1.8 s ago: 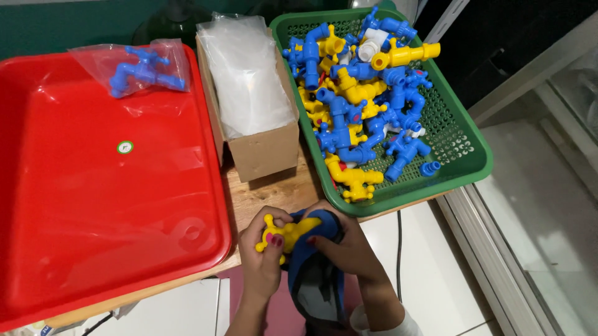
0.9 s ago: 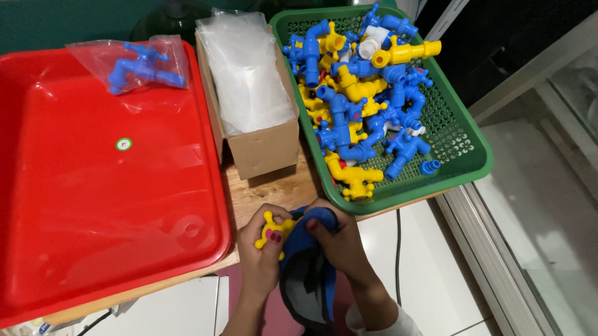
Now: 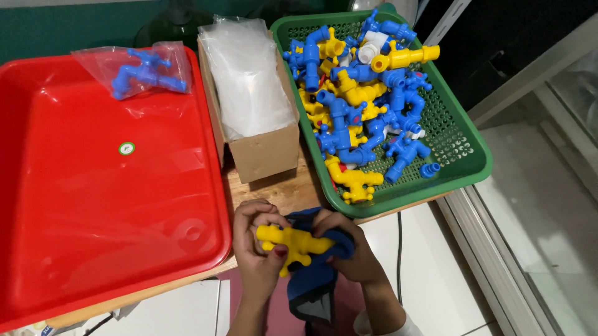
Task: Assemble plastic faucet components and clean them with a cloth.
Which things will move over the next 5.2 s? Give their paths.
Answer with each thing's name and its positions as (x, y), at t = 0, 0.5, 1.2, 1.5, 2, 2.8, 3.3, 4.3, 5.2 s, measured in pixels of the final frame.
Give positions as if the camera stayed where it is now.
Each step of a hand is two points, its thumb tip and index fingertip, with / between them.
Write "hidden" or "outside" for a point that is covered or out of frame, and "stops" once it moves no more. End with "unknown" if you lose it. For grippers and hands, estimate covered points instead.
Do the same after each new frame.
yellow plastic faucet: (296, 242) (297, 242) (287, 228) (269, 212) (271, 215) (276, 219) (276, 221) (276, 221) (273, 232)
blue and gray cloth: (315, 271) (324, 275) (315, 277) (305, 270) (303, 268) (308, 269) stops
left hand: (282, 243)/(269, 209) (288, 249)/(288, 221) (286, 230)/(269, 193) (273, 209)/(251, 183) (264, 211)/(249, 185) (268, 214)/(257, 187) (271, 220)/(254, 193) (274, 221)/(253, 195) (285, 231)/(256, 210)
right hand: (327, 258)/(317, 237) (332, 252)/(320, 244) (315, 255)/(309, 228) (301, 220)/(296, 218) (293, 245)/(300, 218) (309, 248)/(306, 221) (309, 233)/(303, 221) (301, 225)/(304, 230) (296, 219)/(303, 228)

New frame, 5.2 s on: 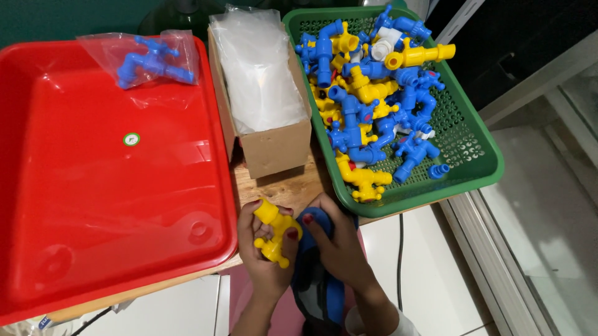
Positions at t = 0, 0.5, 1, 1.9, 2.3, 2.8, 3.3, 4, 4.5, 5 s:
yellow plastic faucet: (281, 228) (291, 236) (299, 237) (297, 251) (294, 252) (298, 254) (303, 254) (291, 243) (297, 250) (300, 261)
left hand: (294, 227)/(264, 206) (317, 249)/(278, 210) (293, 241)/(308, 225) (292, 266)/(308, 250) (277, 272)/(306, 249) (287, 271)/(307, 261) (300, 276)/(313, 255) (258, 248)/(288, 218) (277, 231)/(287, 222) (285, 248)/(287, 238)
right hand: (305, 215)/(311, 225) (317, 233)/(312, 218) (312, 221)/(307, 211) (316, 230)/(313, 226) (310, 246)/(322, 235) (324, 244)/(322, 240) (320, 234)/(316, 228) (321, 252)/(323, 224) (332, 258)/(336, 233) (338, 251)/(332, 224)

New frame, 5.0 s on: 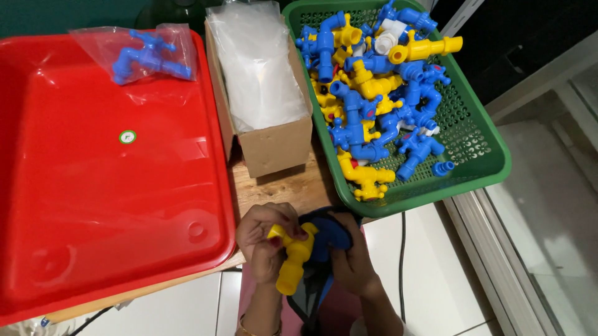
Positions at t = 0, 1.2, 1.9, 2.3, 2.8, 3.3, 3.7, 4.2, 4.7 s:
yellow plastic faucet: (298, 249) (338, 269) (290, 244) (288, 221) (280, 226) (292, 230) (277, 231) (282, 251) (279, 235)
blue and gray cloth: (320, 260) (350, 268) (362, 280) (327, 274) (314, 256) (319, 260) (315, 264) (307, 265) (306, 272)
left hand: (283, 236)/(285, 227) (330, 268)/(347, 222) (285, 257)/(269, 216) (282, 233)/(264, 209) (275, 260)/(263, 228) (300, 241)/(267, 196) (290, 221)/(294, 227) (284, 254)/(291, 236) (289, 223)/(295, 234)
right hand: (337, 241)/(331, 215) (368, 263)/(371, 257) (401, 271)/(391, 247) (340, 279)/(356, 232) (322, 241)/(328, 205) (337, 230)/(331, 220) (323, 237)/(327, 238) (327, 233)/(311, 227) (318, 251)/(324, 225)

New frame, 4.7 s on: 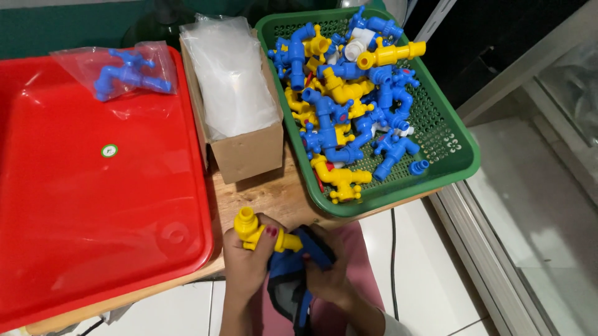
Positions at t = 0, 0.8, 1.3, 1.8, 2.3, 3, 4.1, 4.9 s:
yellow plastic faucet: (264, 237) (274, 236) (276, 237) (273, 241) (275, 231) (277, 240) (277, 250) (281, 253)
blue and gray cloth: (295, 273) (299, 281) (298, 285) (296, 287) (299, 277) (297, 294) (297, 299) (349, 302)
left hand: (273, 225)/(280, 236) (282, 220)/(291, 230) (285, 227)/(293, 229) (284, 228)/(294, 231) (281, 214)/(291, 221) (288, 228)/(297, 234) (287, 241)/(296, 244) (286, 245)/(294, 246)
right hand: (306, 253)/(312, 227) (307, 267)/(320, 244) (316, 259)/(328, 237) (315, 252)/(321, 238) (302, 260)/(301, 240) (310, 265)/(318, 257) (311, 273)/(328, 273) (328, 254)/(339, 246)

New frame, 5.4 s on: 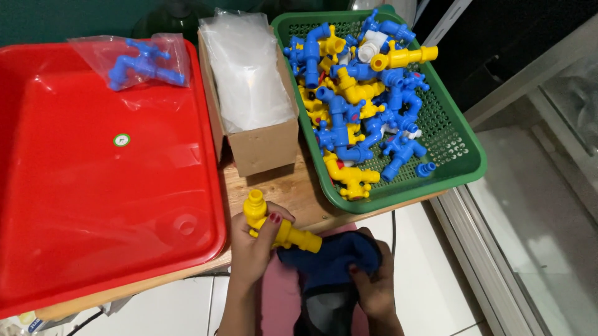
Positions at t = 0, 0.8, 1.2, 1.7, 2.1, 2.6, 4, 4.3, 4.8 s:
yellow plastic faucet: (278, 231) (266, 238) (274, 227) (272, 218) (270, 217) (272, 217) (275, 228) stops
blue and gray cloth: (331, 275) (299, 259) (307, 258) (305, 256) (307, 257) (304, 255) (314, 259) stops
left hand: (279, 212)/(290, 222) (273, 227)/(265, 231) (281, 223)/(275, 216) (277, 212)/(285, 211) (275, 213)/(282, 211) (274, 209)/(283, 207) (280, 220)/(284, 216) stops
right hand: (353, 267)/(367, 236) (298, 251)/(294, 232) (316, 225)/(303, 214) (306, 236)/(302, 221) (309, 224)/(310, 206) (302, 242)/(302, 220) (317, 230)/(303, 200) (314, 228)/(299, 206) (314, 226)/(299, 218)

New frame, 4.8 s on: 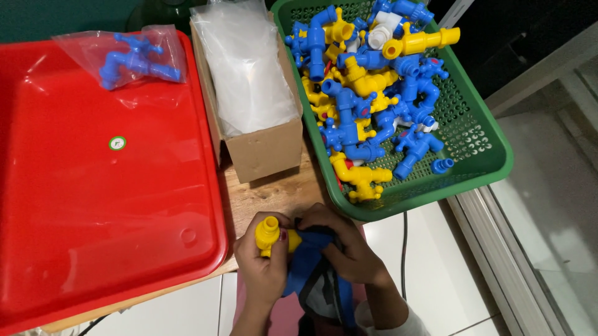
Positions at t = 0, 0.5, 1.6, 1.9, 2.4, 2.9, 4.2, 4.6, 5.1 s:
right hand: (317, 237)/(301, 228) (316, 238)/(300, 221) (320, 238)/(302, 219) (318, 238)/(302, 219) (318, 236)/(302, 218) (320, 239)/(311, 217) (309, 233)/(301, 229) stops

